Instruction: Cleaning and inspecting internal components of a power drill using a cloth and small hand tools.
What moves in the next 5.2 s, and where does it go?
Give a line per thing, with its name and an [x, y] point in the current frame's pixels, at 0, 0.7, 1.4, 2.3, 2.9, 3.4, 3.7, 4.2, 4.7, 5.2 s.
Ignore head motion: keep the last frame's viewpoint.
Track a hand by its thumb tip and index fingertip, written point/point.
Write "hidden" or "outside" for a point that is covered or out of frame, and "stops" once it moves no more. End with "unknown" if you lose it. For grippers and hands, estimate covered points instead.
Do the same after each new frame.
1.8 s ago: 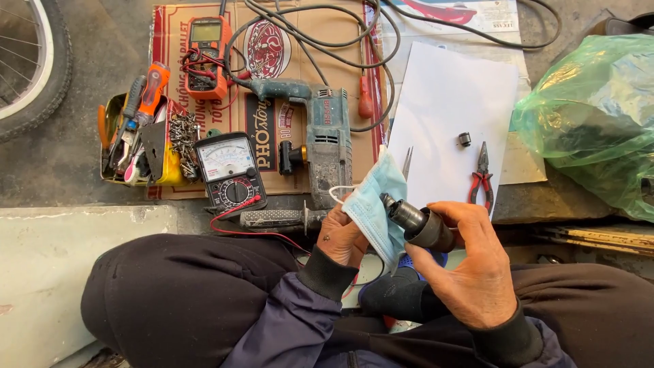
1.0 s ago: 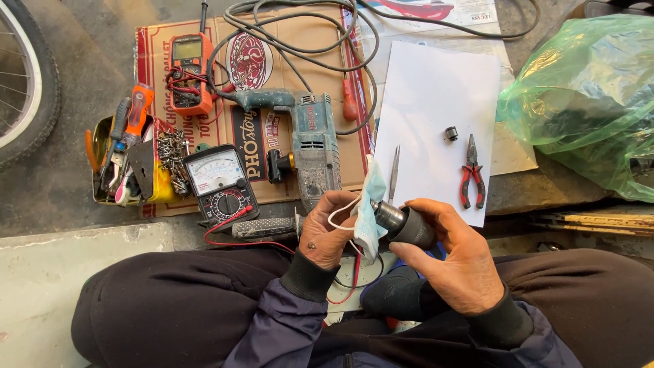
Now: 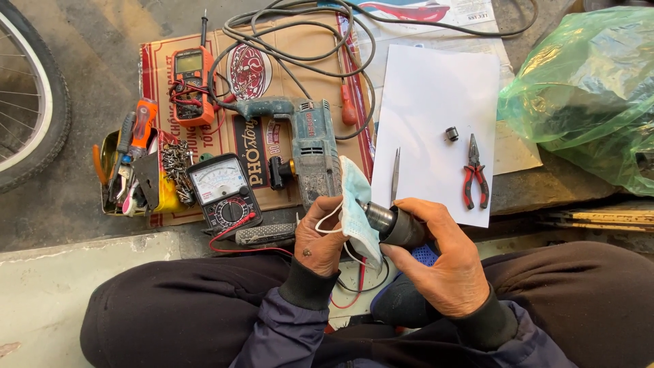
light blue face mask: [357, 212] [348, 214] [350, 210] [342, 215] [342, 214] [348, 221] [352, 223] stops
left hand: [353, 229]/[343, 204] [341, 221]/[344, 206] [345, 226]/[337, 206] [338, 222]/[340, 205] [334, 221]/[339, 207] [340, 219]/[342, 204] [343, 216]/[346, 202] [342, 220]/[346, 207] [340, 218]/[347, 208] [345, 221]/[351, 212]

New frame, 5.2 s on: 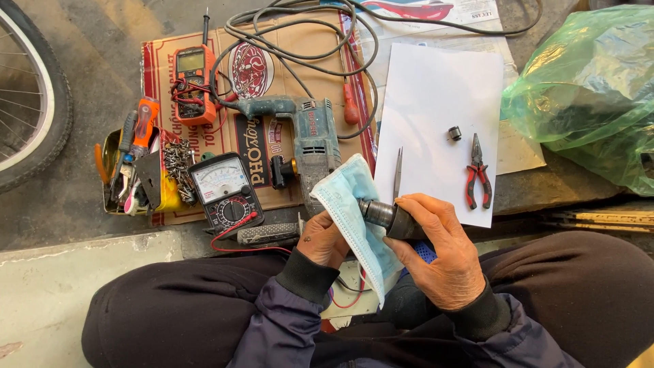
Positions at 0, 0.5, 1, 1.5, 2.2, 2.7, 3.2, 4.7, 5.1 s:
light blue face mask: [355, 222] [358, 222] [359, 218] [378, 213] [425, 190] [422, 209] [417, 231] [413, 217] [409, 223]
black and steel drill chuck: [394, 220] [397, 220] [400, 217] [412, 200] [458, 167] [454, 185] [447, 207] [449, 189] [447, 196]
left hand: [345, 220]/[351, 211] [350, 223]/[354, 214] [360, 227]/[369, 216] [365, 204]/[375, 191] [403, 185]/[409, 170] [401, 203]/[407, 189] [393, 226]/[400, 207] [389, 209]/[402, 192] [392, 213]/[401, 200]
right hand: [388, 248]/[396, 201] [393, 249]/[400, 199] [392, 246]/[403, 202] [409, 224]/[410, 180] [458, 198]/[453, 150] [458, 214]/[452, 166] [450, 235]/[446, 188] [451, 215]/[444, 168] [453, 221]/[447, 175]

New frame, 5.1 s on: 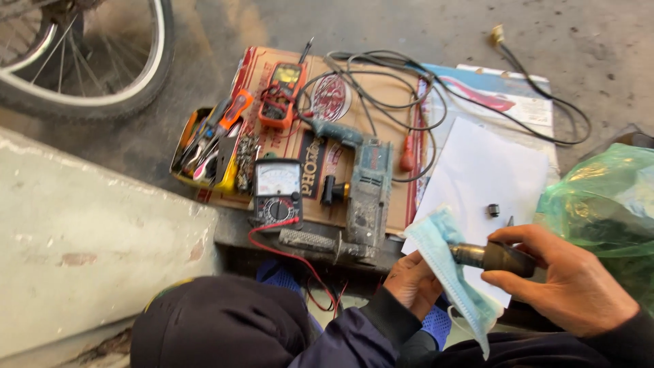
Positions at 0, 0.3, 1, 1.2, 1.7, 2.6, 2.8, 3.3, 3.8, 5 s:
light blue face mask: [450, 274] [453, 265] [447, 275] [448, 281] [457, 279] [457, 282] [452, 284] [450, 285] [450, 286] [456, 288]
black and steel drill chuck: [496, 259] [501, 252] [491, 261] [495, 271] [484, 274] [490, 276] [486, 278] stops
left hand: [436, 258]/[446, 250] [437, 256]/[441, 246] [433, 259]/[438, 253] [445, 266]/[446, 258] [449, 258]/[451, 256] [447, 259]/[449, 262] stops
right hand: [496, 283]/[499, 240] [497, 283]/[499, 234] [492, 285]/[493, 251] [495, 291]/[500, 257] [500, 288]/[488, 260] [510, 287]/[489, 258] [508, 289]/[486, 259] [506, 291]/[483, 261] [504, 290]/[482, 261] [500, 287]/[481, 260]

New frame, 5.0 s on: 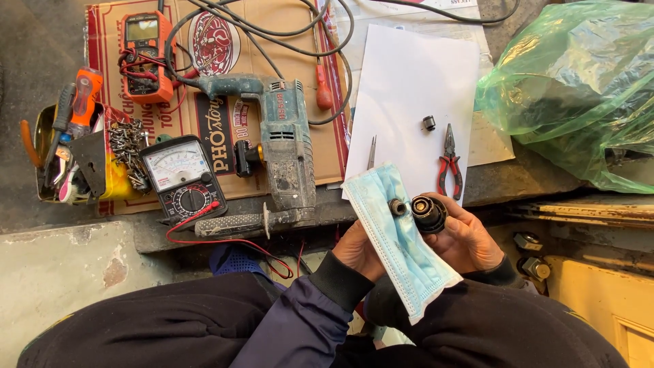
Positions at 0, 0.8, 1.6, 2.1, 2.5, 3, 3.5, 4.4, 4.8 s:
light blue face mask: [399, 240] [406, 247] [402, 245] [397, 231] [389, 216] [389, 206] [396, 195] [377, 135] [375, 140]
black and steel drill chuck: [428, 213] [431, 215] [430, 216] [441, 201] [428, 208] [429, 208] [422, 201] [426, 153] [426, 160]
small dark ringed metal part: [398, 208] [407, 214] [401, 211] [394, 201] [393, 197] [400, 198] [389, 163] [375, 118] [376, 125]
left hand: [379, 213]/[384, 212] [386, 219]/[393, 219] [381, 217]/[387, 216] [378, 207]/[385, 204] [376, 204]/[379, 198] [389, 208]/[386, 194] [395, 199]/[389, 183] [371, 115]/[363, 114] [376, 116]/[363, 119]
right hand: [447, 219]/[426, 192] [451, 222]/[419, 198] [445, 227]/[426, 197] [454, 216]/[447, 187] [433, 230]/[440, 191] [426, 232]/[438, 192] [418, 222]/[429, 179] [423, 157]/[447, 137] [418, 158]/[442, 140]

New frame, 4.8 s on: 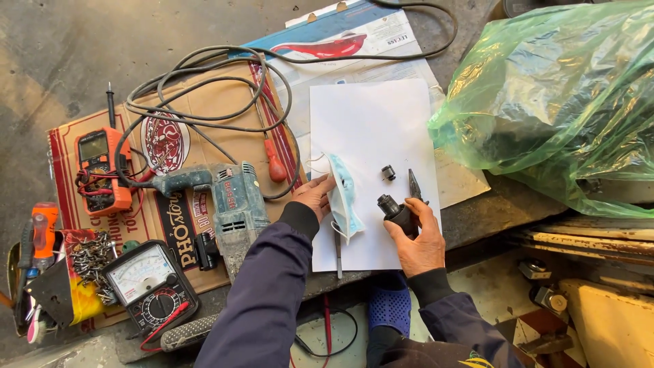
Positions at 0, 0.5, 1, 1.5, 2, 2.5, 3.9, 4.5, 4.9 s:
light blue face mask: [344, 197] [342, 183] [353, 174] [344, 170] [333, 182] stops
small dark ringed metal part: [342, 182] [343, 170] [353, 158] [349, 159] [339, 175] stops
short steel cylinder: [388, 173] [388, 173] [388, 173] [388, 173] [388, 173] [388, 173] [388, 173] [388, 173] [376, 187]
steel tweezers: [338, 247] [338, 247] [338, 247] [338, 247] [338, 247] [316, 301] [397, 171] [408, 188] [404, 196]
left hand: [338, 175]/[330, 174] [340, 163]/[330, 163] [342, 160]/[341, 157] [329, 153]/[333, 152] [189, 230]/[202, 196] [193, 365]/[212, 346] [193, 328]/[211, 311] stops
right hand: [384, 222]/[408, 198] [381, 224]/[403, 199] [398, 165]/[393, 164] [367, 158]/[364, 155] [345, 263]/[324, 259] [333, 291]/[327, 288] [397, 169]/[397, 167] [404, 185]/[407, 183] [403, 196]/[404, 192]

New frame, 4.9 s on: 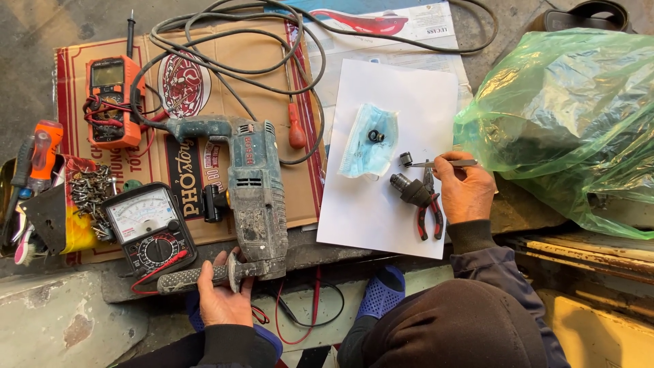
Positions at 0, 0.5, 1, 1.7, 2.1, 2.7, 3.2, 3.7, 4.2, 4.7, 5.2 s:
short steel cylinder: [406, 158] [408, 161] [427, 156] [447, 150] [388, 175] [370, 207] [379, 228] [352, 182] [358, 186] stops
steel tweezers: [445, 164] [445, 167] [480, 167] [510, 173] [519, 191] [511, 260] [494, 282] [391, 194] [404, 207] [393, 221] [393, 221]
blue-grey corded power drill: [255, 189] [255, 189] [255, 187] [266, 177] [267, 171] [270, 165] [273, 166] [272, 161] [274, 159] [280, 146] [288, 158]
left hand: [205, 268]/[221, 256] [205, 268]/[222, 256] [203, 269]/[221, 264] [164, 182]/[212, 182] [159, 119]/[222, 146] [152, 116]/[217, 138] [154, 124]/[219, 144] [156, 105]/[229, 133] [192, 109]/[227, 134] [166, 103]/[227, 99] [193, 101]/[226, 118]
right hand: [439, 166]/[440, 163] [440, 166]/[442, 163] [478, 166]/[482, 164] [558, 178]/[532, 174] [519, 182]/[525, 171] [498, 265]/[507, 248] [503, 293]/[512, 274] [386, 191]/[387, 190] [409, 198]/[413, 197] [320, 237]/[320, 234] [225, 216]/[218, 202]

